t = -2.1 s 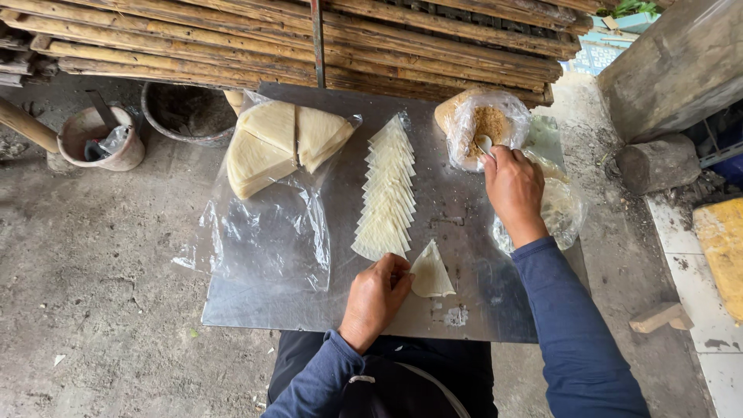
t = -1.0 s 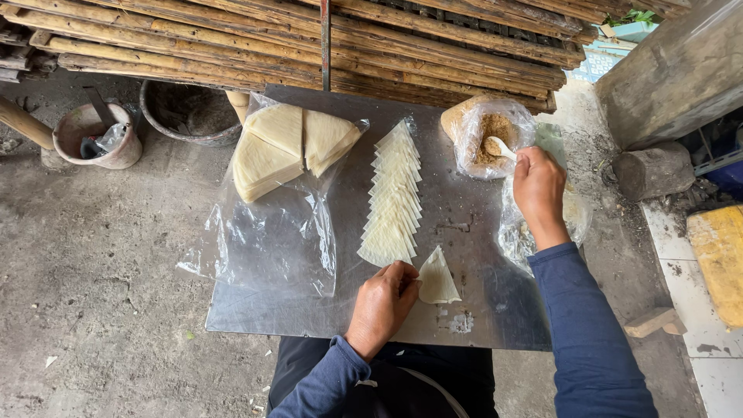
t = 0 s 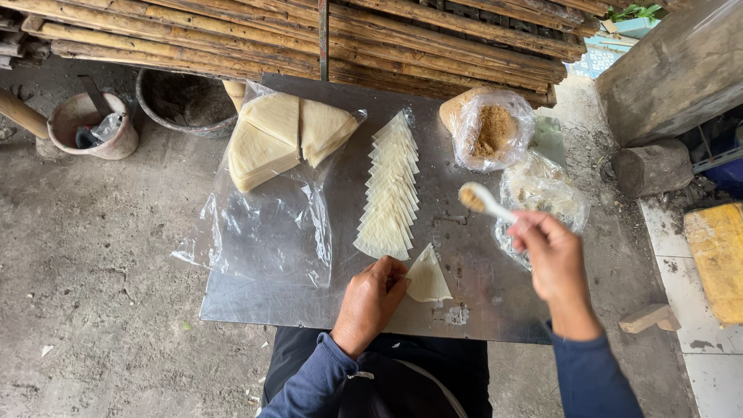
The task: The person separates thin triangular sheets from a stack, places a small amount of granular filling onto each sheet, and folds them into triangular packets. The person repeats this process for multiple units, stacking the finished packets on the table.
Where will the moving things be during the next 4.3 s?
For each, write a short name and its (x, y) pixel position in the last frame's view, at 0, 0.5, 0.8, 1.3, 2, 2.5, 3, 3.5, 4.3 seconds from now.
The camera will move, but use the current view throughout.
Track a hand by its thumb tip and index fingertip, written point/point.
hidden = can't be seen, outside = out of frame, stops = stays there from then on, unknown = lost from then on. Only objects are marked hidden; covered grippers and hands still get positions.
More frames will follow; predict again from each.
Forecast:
white plastic spoon: (489, 204) (444, 282) (439, 286) (440, 284) (494, 147) stops
left hand: (407, 280)/(400, 272) (404, 281)/(399, 273) (403, 282)/(399, 275) (404, 283)/(399, 275) (405, 283)/(401, 277) (412, 286)/(410, 277) (416, 290)/(414, 281) stops
right hand: (522, 227)/(514, 218) (476, 301)/(469, 285) (473, 308)/(466, 291) (475, 303)/(474, 291) (506, 176)/(513, 152) (455, 303)/(450, 290) (457, 293)/(451, 285) (452, 296)/(444, 283) (434, 299)/(431, 286)

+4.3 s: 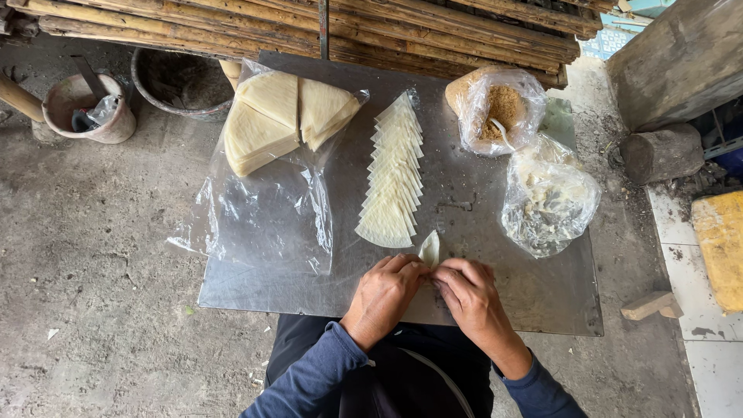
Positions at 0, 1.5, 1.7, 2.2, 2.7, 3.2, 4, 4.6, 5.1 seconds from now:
thin triangular pastry sheet: (430, 255) (432, 252) (434, 251) (433, 251) (431, 248) (431, 251) (431, 246) (427, 231) (435, 224)
left hand: (420, 278)/(421, 268) (425, 264)/(422, 248) (427, 260)/(420, 250) (420, 267)/(424, 259) (427, 260)/(421, 253) (418, 256)/(417, 247) (423, 250)/(420, 244) (414, 244)/(418, 223) (411, 239)/(412, 225)
right hand: (437, 285)/(434, 272) (441, 265)/(442, 258) (437, 278)/(436, 268) (437, 275)/(440, 260) (433, 273)/(433, 256) (436, 267)/(436, 253) (437, 255)/(436, 247) (428, 248)/(441, 217) (444, 240)/(442, 217)

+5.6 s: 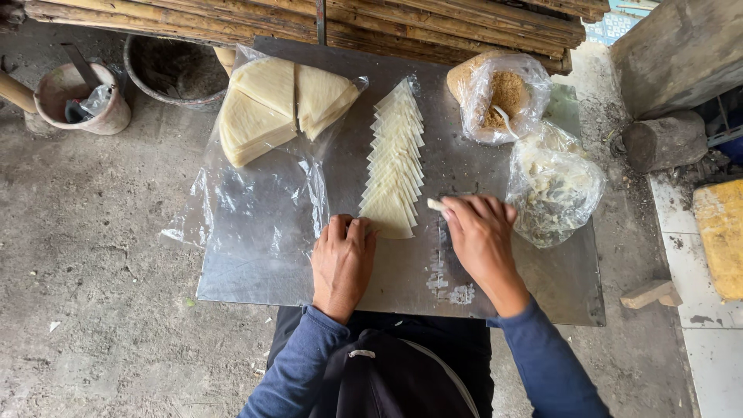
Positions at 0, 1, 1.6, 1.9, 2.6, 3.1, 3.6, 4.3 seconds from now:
white plastic spoon: (503, 117) (503, 117) (503, 117) (503, 117) (503, 117) (505, 115) (514, 117) (501, 189)
thin triangular pastry sheet: (388, 219) (398, 221) (389, 205) (446, 170) (441, 228) (442, 238) stops
left hand: (374, 233)/(364, 222) (379, 214)/(370, 207) (383, 209)/(376, 201) (375, 205)/(369, 193) (423, 236)/(410, 218) (419, 240)/(412, 226) (419, 242)/(412, 230) (418, 240)/(411, 232)
right hand: (445, 217)/(446, 202) (410, 334)/(403, 329) (395, 214)/(396, 198) (461, 162)/(458, 158) (432, 263)/(434, 250) (508, 134)/(518, 117) (540, 122)/(531, 119) (535, 210)/(527, 204)

